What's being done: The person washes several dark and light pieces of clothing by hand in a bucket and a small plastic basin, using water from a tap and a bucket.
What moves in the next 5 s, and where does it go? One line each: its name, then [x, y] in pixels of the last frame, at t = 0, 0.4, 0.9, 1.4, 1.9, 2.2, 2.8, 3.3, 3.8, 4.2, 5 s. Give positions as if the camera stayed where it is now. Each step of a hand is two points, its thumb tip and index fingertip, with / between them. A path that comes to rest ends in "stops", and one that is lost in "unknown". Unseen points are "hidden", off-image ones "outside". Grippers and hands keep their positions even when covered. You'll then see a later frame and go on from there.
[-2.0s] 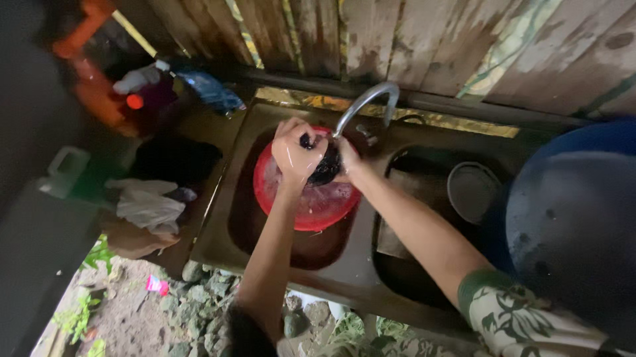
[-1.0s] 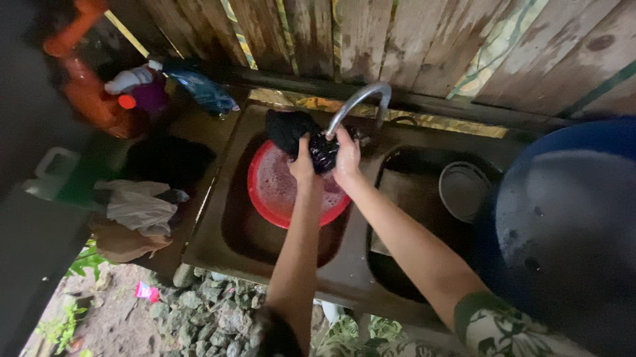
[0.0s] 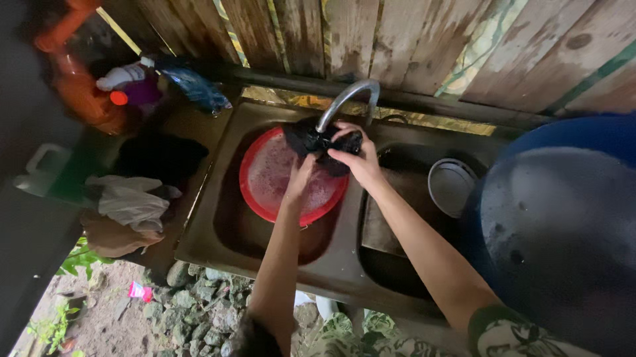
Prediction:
black garment: [320, 144] [349, 158] [328, 154] [312, 164] [307, 145] [318, 148] [337, 162] [335, 161] [327, 153] [343, 164] [344, 147]
left hand: [315, 154]/[306, 145] [338, 131]/[328, 124] [318, 142]/[311, 138] [296, 142]/[280, 145] [291, 143]/[304, 141] [309, 140]/[279, 139] [339, 149]/[319, 122] [325, 145]/[300, 126] [315, 133]/[298, 124] [337, 141]/[327, 132] [329, 128]/[310, 119]
right hand: [332, 153]/[337, 140] [359, 145]/[356, 147] [339, 148]/[344, 146] [326, 139]/[316, 139] [312, 155]/[313, 144] [332, 147]/[332, 142] [356, 150]/[346, 153] [356, 142]/[341, 150] [339, 139]/[340, 132] [355, 142]/[347, 149] [364, 134]/[361, 132]

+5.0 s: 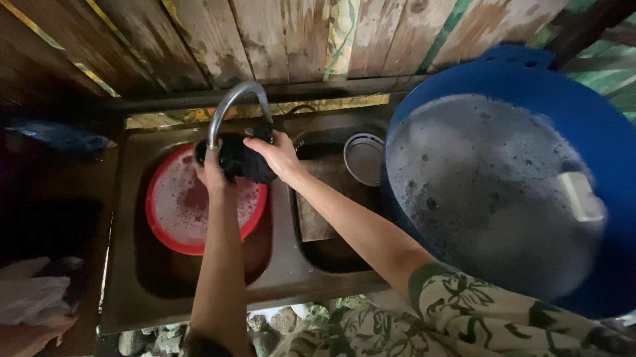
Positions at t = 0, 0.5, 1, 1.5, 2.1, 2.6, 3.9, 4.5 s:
black garment: [240, 158] [202, 183] [203, 169] [245, 171] [223, 175] [205, 200] [0, 289] outside
left hand: [216, 144]/[195, 140] [181, 174]/[150, 168] [187, 183]/[174, 174] [226, 155]/[201, 150] [204, 157]/[185, 147] [181, 192]/[159, 181] outside outside
right hand: [251, 140]/[249, 138] [217, 158]/[210, 166] [215, 170]/[213, 158] [261, 151]/[257, 153] [227, 150]/[213, 161] [212, 174]/[200, 189] [29, 280]/[44, 283] [25, 300]/[28, 299]

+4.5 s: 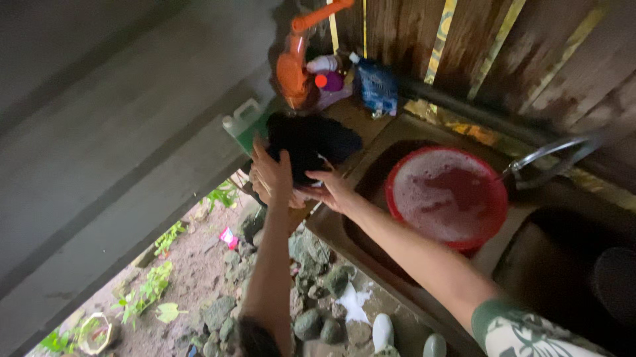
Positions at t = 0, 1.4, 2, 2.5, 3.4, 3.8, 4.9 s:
black garment: [295, 151] [334, 152] stops
left hand: [284, 152]/[255, 131] [293, 249]/[275, 233] outside outside outside outside outside
right hand: [311, 170]/[305, 169] [385, 255]/[386, 242] [356, 340]/[337, 328] outside outside outside outside

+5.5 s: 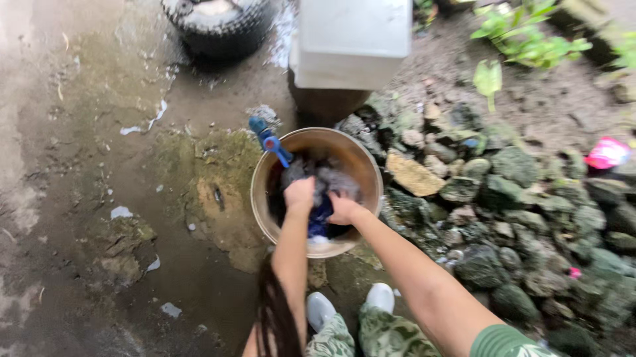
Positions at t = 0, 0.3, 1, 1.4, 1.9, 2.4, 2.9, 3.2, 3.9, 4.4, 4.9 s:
light gray garment with dark print: [298, 178] [326, 208] outside outside hidden outside outside outside outside outside outside
left hand: [308, 187]/[309, 185] [335, 221]/[330, 208] [565, 269]/[562, 248] outside outside outside outside outside outside outside outside
right hand: [331, 221]/[331, 188] [348, 234]/[350, 195] [543, 315]/[539, 325] outside outside outside outside outside outside outside outside

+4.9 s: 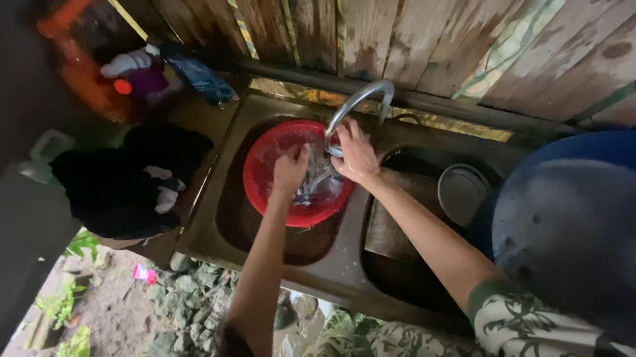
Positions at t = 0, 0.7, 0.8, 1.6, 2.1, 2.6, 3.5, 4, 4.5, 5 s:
light gray garment with dark print: [316, 177] hidden hidden [305, 169] [312, 177] [304, 166] [320, 162] [323, 159] [311, 162] [297, 172]
left hand: [304, 148]/[304, 148] [304, 196]/[296, 192] [306, 197]/[298, 192] [272, 145]/[277, 137] [296, 140]/[293, 138] [307, 179]/[292, 166] [281, 161]/[281, 165] [290, 149]/[299, 142] [302, 149]/[289, 139] [263, 163]/[268, 159]
right hand: [332, 156]/[338, 127] [305, 187]/[305, 180] [304, 187]/[304, 180] [324, 148]/[325, 140] [313, 136]/[325, 143] [307, 191]/[315, 183] [346, 128]/[345, 117] [344, 133]/[339, 133] [331, 173]/[322, 143] [326, 167]/[328, 164]

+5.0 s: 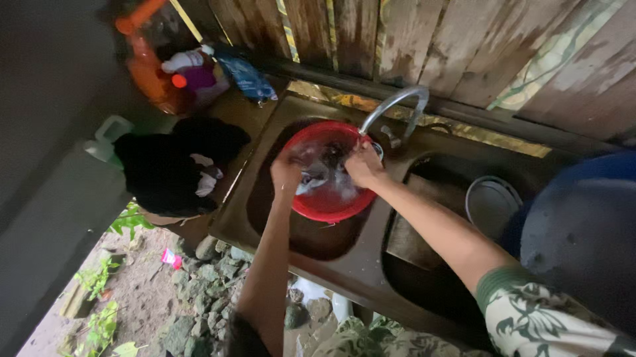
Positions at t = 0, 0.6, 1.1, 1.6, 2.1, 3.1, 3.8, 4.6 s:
light gray garment with dark print: [328, 171] [331, 170] [325, 173] [364, 169] [354, 178] [381, 170] [365, 169] [340, 166]
left hand: [296, 159]/[301, 156] [328, 190]/[320, 181] [324, 187]/[321, 182] [356, 139]/[364, 136] [341, 170]/[337, 164] [347, 160]/[344, 151] [347, 178]/[347, 149] [333, 129]/[323, 109]
right hand: [358, 168]/[359, 165] [332, 194]/[341, 187] [327, 185]/[344, 188] [379, 139]/[378, 147] [374, 178]/[392, 175] [438, 132]/[437, 131] [404, 142]/[396, 138] [370, 186]/[384, 161]

